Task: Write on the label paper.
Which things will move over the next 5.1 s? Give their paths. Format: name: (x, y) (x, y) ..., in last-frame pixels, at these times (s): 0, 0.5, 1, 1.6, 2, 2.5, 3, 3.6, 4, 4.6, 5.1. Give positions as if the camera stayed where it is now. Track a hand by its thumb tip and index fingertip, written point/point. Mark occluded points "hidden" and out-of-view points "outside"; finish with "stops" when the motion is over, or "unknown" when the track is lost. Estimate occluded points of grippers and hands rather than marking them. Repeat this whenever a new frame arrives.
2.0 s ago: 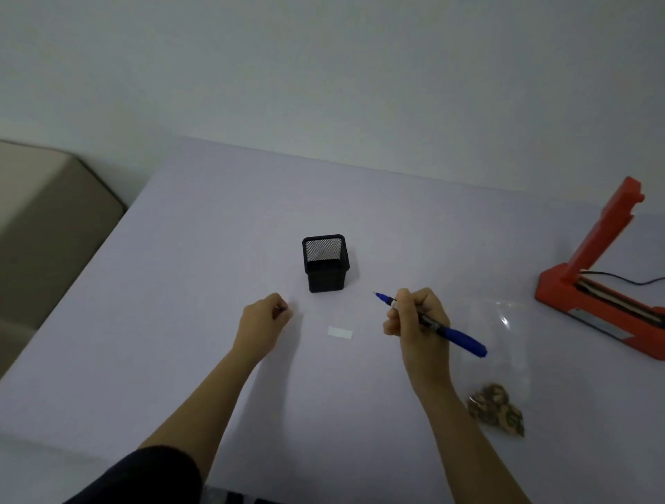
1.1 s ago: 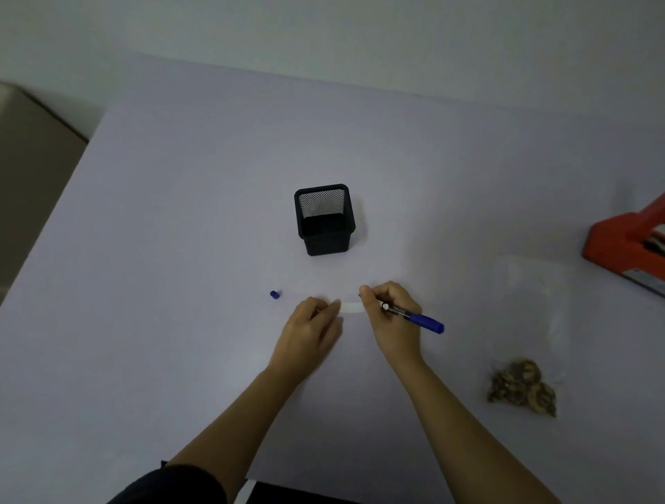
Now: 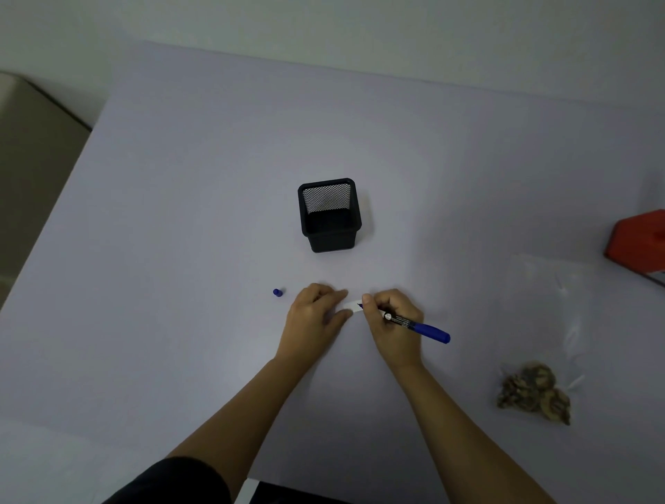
left hand: (347, 309)/(342, 294) (350, 318)/(342, 307) (346, 322)/(339, 309) (350, 307)/(348, 307) (348, 306)/(344, 295) (344, 311)/(344, 302) stops

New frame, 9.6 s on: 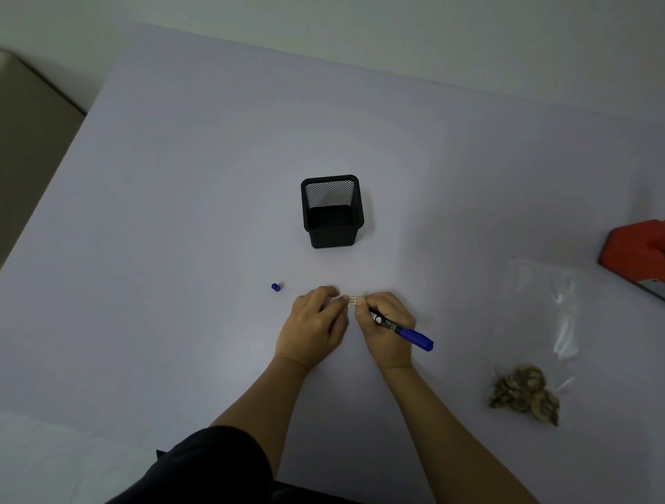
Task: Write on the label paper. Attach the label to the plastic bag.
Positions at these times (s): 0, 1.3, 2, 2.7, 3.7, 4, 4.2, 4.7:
blue marker pen: (395, 326) (394, 326) (459, 310) (441, 299) (413, 288) (400, 250) (399, 183) (333, 208)
small blue pen cap: (275, 287) (275, 287) (275, 287) (307, 298) (355, 291) (342, 263) (344, 208) hidden
left hand: (343, 309)/(342, 298) (343, 309)/(342, 298) (345, 301)/(343, 294) (306, 299)/(316, 290) (344, 277)/(357, 290) (327, 248)/(344, 248) (300, 210)/(297, 192) (309, 220)/(298, 188)
right hand: (360, 298)/(359, 309) (363, 296)/(363, 309) (428, 275)/(422, 288) (427, 281)/(423, 284) (391, 281)/(391, 283) (416, 225)/(421, 227) (412, 165)/(422, 152) (341, 184)/(354, 148)

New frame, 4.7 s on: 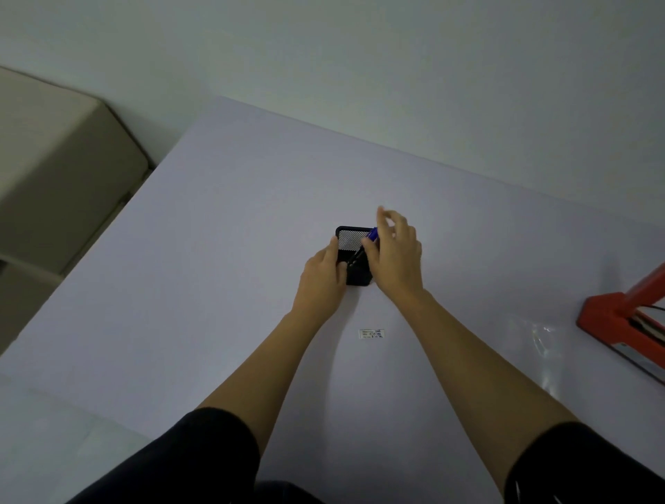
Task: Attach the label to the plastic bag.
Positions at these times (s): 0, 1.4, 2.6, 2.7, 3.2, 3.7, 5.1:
small white label: (371, 334) (407, 321) (419, 316) (418, 316) (435, 329) (434, 325) (442, 322)
left hand: (341, 259)/(334, 234) (388, 317)/(398, 313) (405, 312)/(421, 320) (404, 313)/(420, 322) (415, 323)/(431, 333) (409, 313)/(419, 309) (421, 313)/(423, 299)
right hand: (369, 235)/(381, 209) (419, 320)/(419, 314) (427, 320)/(430, 314) (429, 321)/(428, 312) (429, 330)/(427, 318) (429, 327)/(430, 320) (432, 321)/(443, 306)

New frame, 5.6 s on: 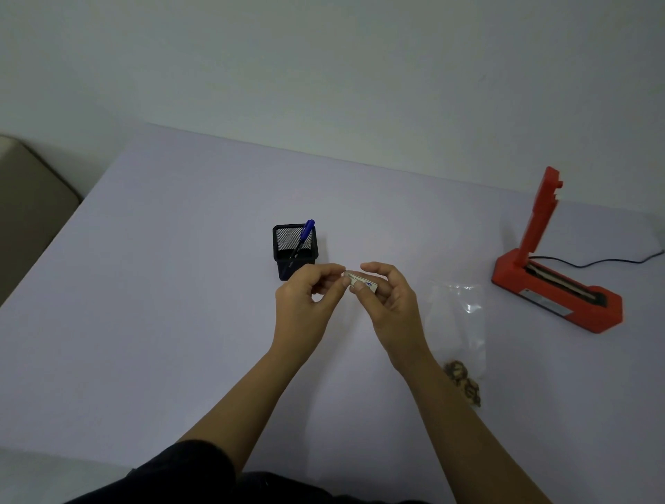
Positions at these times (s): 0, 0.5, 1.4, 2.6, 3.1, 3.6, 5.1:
small white label: (361, 282) (360, 281) (361, 279) (289, 289) (307, 306) (458, 314) (456, 320)
white label backing strip: hidden hidden hidden (336, 293) (355, 315) (311, 309) (311, 309)
left hand: (343, 278)/(343, 269) (343, 277)/(344, 267) (338, 271)/(344, 267) (273, 283)/(281, 285) (295, 300)/(303, 304) (441, 303)/(445, 310) (443, 311)/(440, 317)
right hand: (353, 283)/(360, 268) (354, 280)/(358, 266) (355, 277)/(359, 263) (348, 291)/(346, 287) (348, 297)/(343, 303) (470, 312)/(472, 309) (468, 318)/(468, 312)

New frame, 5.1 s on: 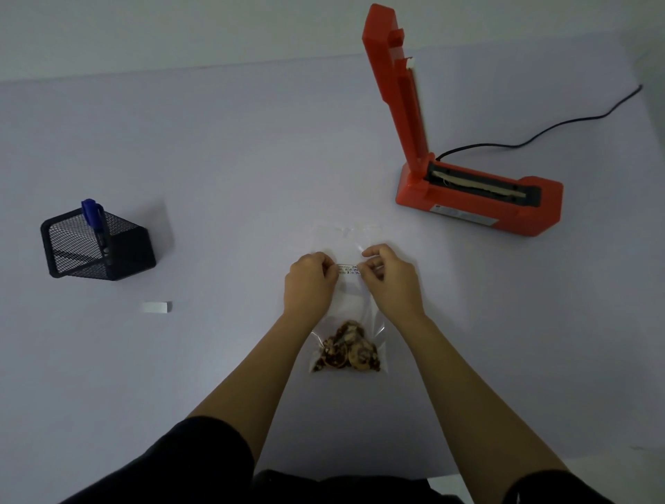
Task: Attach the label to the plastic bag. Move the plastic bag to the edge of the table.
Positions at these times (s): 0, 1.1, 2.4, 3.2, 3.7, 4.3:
small white label: (348, 269) (350, 269) (348, 273) (276, 164) (254, 95) (240, 85)
clear plastic bag of dried slices: (349, 301) (349, 301) (348, 306) (280, 198) (257, 126) (243, 113)
left hand: (331, 262)/(330, 268) (325, 285)/(327, 261) (304, 284)/(301, 256) (238, 193)/(238, 194) (228, 122)/(226, 126) (163, 129)/(138, 110)
right hand: (362, 263)/(363, 255) (365, 283)/(368, 261) (377, 280)/(385, 250) (284, 234)/(320, 189) (262, 152)/(296, 123) (237, 176)/(252, 146)

